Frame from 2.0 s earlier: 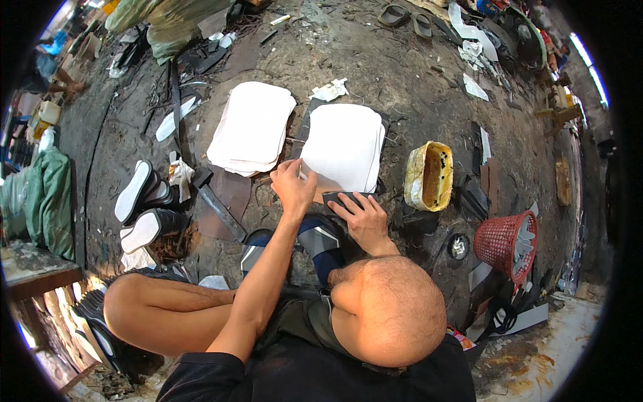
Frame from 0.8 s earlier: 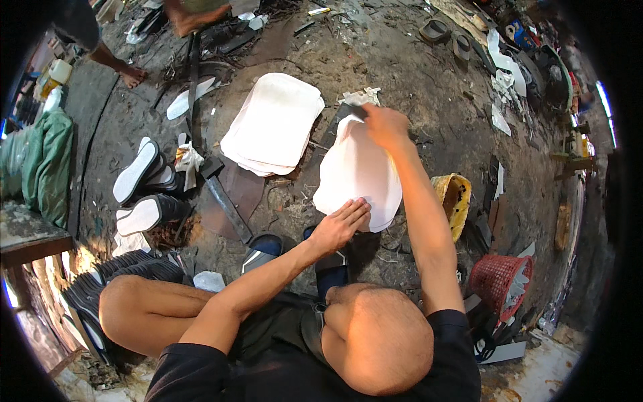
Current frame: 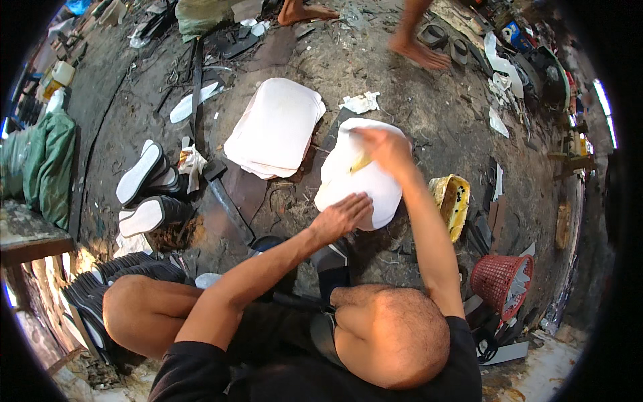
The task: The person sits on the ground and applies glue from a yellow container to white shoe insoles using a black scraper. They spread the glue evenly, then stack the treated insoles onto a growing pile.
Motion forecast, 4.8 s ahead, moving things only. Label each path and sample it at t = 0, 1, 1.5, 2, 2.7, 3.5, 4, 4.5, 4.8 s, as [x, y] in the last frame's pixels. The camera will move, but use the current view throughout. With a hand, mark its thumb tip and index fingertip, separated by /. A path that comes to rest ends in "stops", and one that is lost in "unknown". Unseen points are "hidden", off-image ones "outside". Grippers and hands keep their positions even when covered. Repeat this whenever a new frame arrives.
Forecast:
black glue scraper: [360, 144] [377, 143] [399, 181] [375, 164] [356, 223] [410, 222] [406, 206] [422, 205] [452, 204]
white insole sheet: [362, 175] [362, 175] [362, 175] [362, 175] [367, 163] [277, 121] stops
white insole sheet: hidden hidden hidden hidden hidden [302, 159] [301, 154] [290, 125] [372, 95]
left hand: [351, 219]/[371, 205] [360, 224]/[377, 208] [355, 227]/[374, 211] [339, 207]/[338, 187] [339, 182]/[322, 171] [246, 145]/[230, 143] [303, 192]/[302, 162] [251, 124]/[255, 115] [339, 140]/[354, 128]
right hand: [360, 143]/[352, 134] [391, 145]/[379, 137] [404, 191]/[401, 175] [385, 175]/[378, 162] [367, 237]/[355, 224] [411, 232]/[418, 214] [404, 216]/[413, 199] [421, 218]/[431, 202] [446, 215]/[457, 202]

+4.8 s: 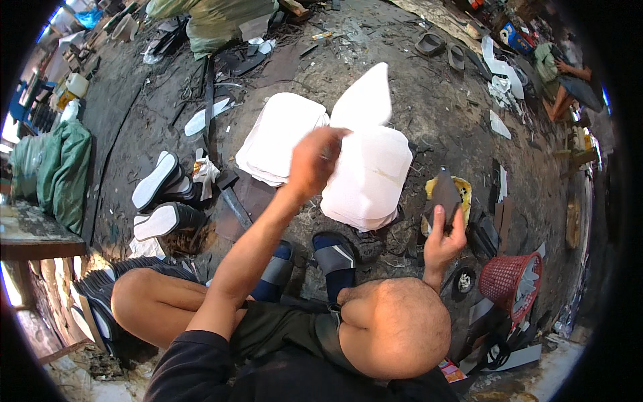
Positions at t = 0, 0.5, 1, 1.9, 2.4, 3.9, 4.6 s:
black glue scraper: [445, 198] [406, 146] [402, 142] [395, 132] [380, 151] [391, 136] [438, 188]
white insole sheet: [363, 103] [363, 172] stops
left hand: [333, 144]/[345, 133] [349, 218]/[361, 201] [341, 226]/[348, 209] [366, 226]/[378, 208] [358, 232]/[373, 219] [354, 233]/[369, 202] [342, 205]/[350, 178]
right hand: [440, 209]/[450, 196] [406, 142]/[417, 133] [314, 204]/[301, 201] [402, 140]/[394, 125] [393, 151]/[380, 147] [397, 143]/[393, 131] [437, 205]/[437, 197]

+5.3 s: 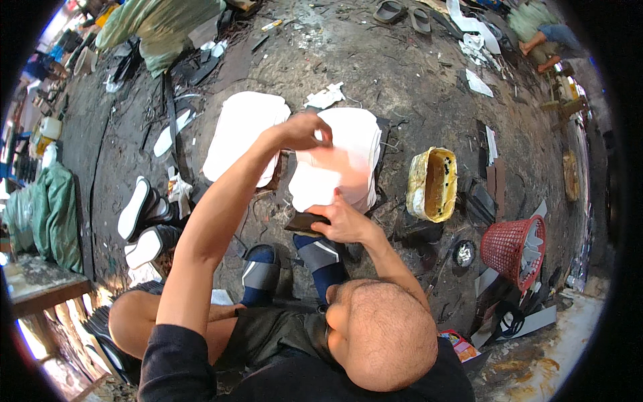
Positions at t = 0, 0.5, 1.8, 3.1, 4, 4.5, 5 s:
black glue scraper: [306, 222] [311, 206] [476, 184] [327, 117] [333, 135] [375, 134] [376, 158]
white insole sheet: [340, 149] [272, 71] hidden [244, 135] stops
left hand: [329, 149]/[326, 143] [247, 95]/[251, 88] [323, 208]/[336, 189] [335, 207]/[344, 186] [346, 225]/[357, 209] [338, 221]/[354, 207] [334, 211]/[351, 199]
right hand: [314, 227]/[307, 210] [320, 211]/[317, 195] [493, 187]/[485, 175] [331, 120]/[321, 113] [348, 139]/[330, 136] [385, 142]/[373, 133] [377, 158]/[376, 142]

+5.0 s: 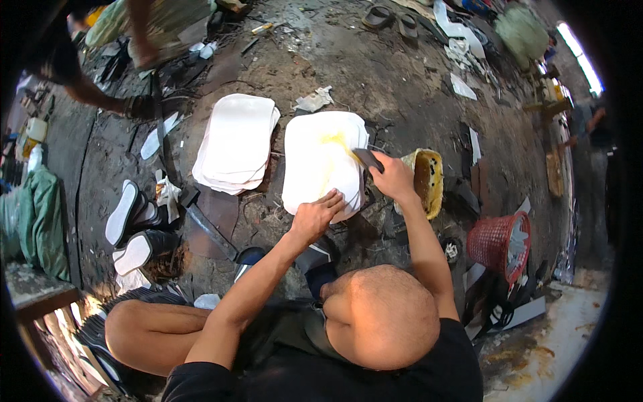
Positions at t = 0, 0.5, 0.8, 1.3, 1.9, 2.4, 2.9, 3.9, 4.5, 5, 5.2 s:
black glue scraper: [368, 160] [336, 214] [326, 163] [312, 188] [332, 221] [405, 184] [367, 130] [302, 145] [323, 138] [352, 131] [358, 180]
white insole sheet: [323, 164] [323, 164] [323, 164] [323, 160] [331, 151] [249, 114] [238, 135] stops
left hand: [326, 211]/[343, 199] [292, 198]/[298, 184] [326, 227]/[337, 203] [284, 208]/[277, 195] [307, 167]/[286, 160] [224, 143]/[209, 138] [319, 213]/[331, 196] [321, 216]/[337, 194] [334, 215]/[343, 194] [328, 218]/[340, 203] [324, 214]/[340, 199]
right hand: [369, 160]/[368, 144] [353, 217]/[347, 204] [341, 163]/[334, 151] [326, 195]/[311, 185] [339, 233]/[320, 223] [402, 194]/[406, 177] [368, 129]/[377, 114] [314, 147]/[303, 141] [342, 146]/[325, 136] [361, 137]/[351, 128] [369, 178]/[363, 164]

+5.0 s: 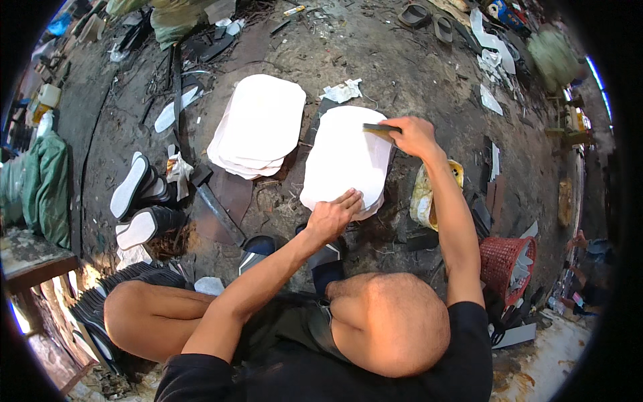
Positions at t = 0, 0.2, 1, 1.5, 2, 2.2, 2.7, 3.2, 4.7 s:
black glue scraper: [381, 130] [381, 182] [353, 218] [375, 114] [341, 213] [418, 178] [433, 170] [444, 178] [349, 106]
white insole sheet: [348, 160] [348, 160] [348, 160] [348, 160] [348, 160] [348, 160] [353, 150] [319, 55] [262, 118]
left hand: [345, 215]/[359, 202] [341, 211]/[360, 199] [309, 186]/[316, 167] [340, 231]/[361, 201] [280, 177]/[278, 162] [323, 195]/[334, 172] [339, 185]/[342, 176] [284, 81]/[286, 75] [341, 212]/[355, 189]
right hand: [389, 138]/[380, 127] [392, 181]/[388, 166] [368, 221]/[370, 204] [381, 123]/[372, 109] [350, 220]/[336, 208] [408, 191]/[410, 173] [438, 175]/[442, 162] [446, 183]/[451, 167] [352, 115]/[340, 107]

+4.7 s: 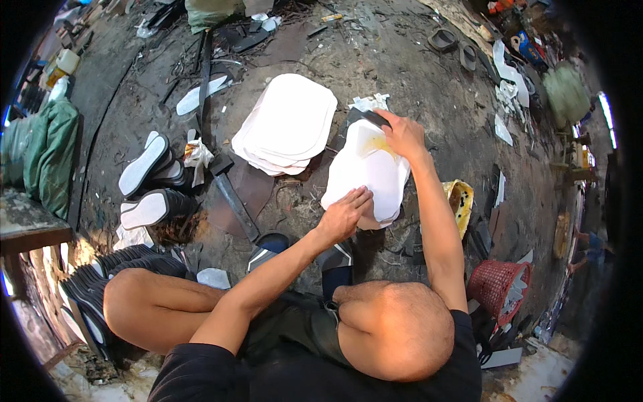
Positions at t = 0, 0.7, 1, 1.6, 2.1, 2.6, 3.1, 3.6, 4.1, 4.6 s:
black glue scraper: [374, 119] [417, 138] [373, 128] [398, 193] [370, 184] [420, 211] [452, 200] [443, 206] [445, 205] [438, 180]
white insole sheet: [366, 170] [366, 170] [366, 170] [366, 170] [366, 170] [366, 170] [366, 170] [369, 157] [295, 101] [287, 117]
left hand: [353, 219]/[369, 198] [368, 223]/[382, 206] [360, 226]/[374, 210] [358, 223]/[372, 210] [340, 205]/[347, 194] [348, 200]/[361, 183] [361, 200]/[371, 192] [363, 178]/[362, 169] [291, 134]/[292, 128] [359, 174]/[344, 140]
right hand: [375, 127]/[365, 118] [415, 154]/[412, 137] [381, 137]/[365, 130] [407, 192]/[402, 179] [386, 188]/[375, 178] [415, 222]/[418, 206] [451, 205]/[458, 193] [445, 211]/[450, 202] [448, 210]/[451, 201] [443, 179]/[451, 169]

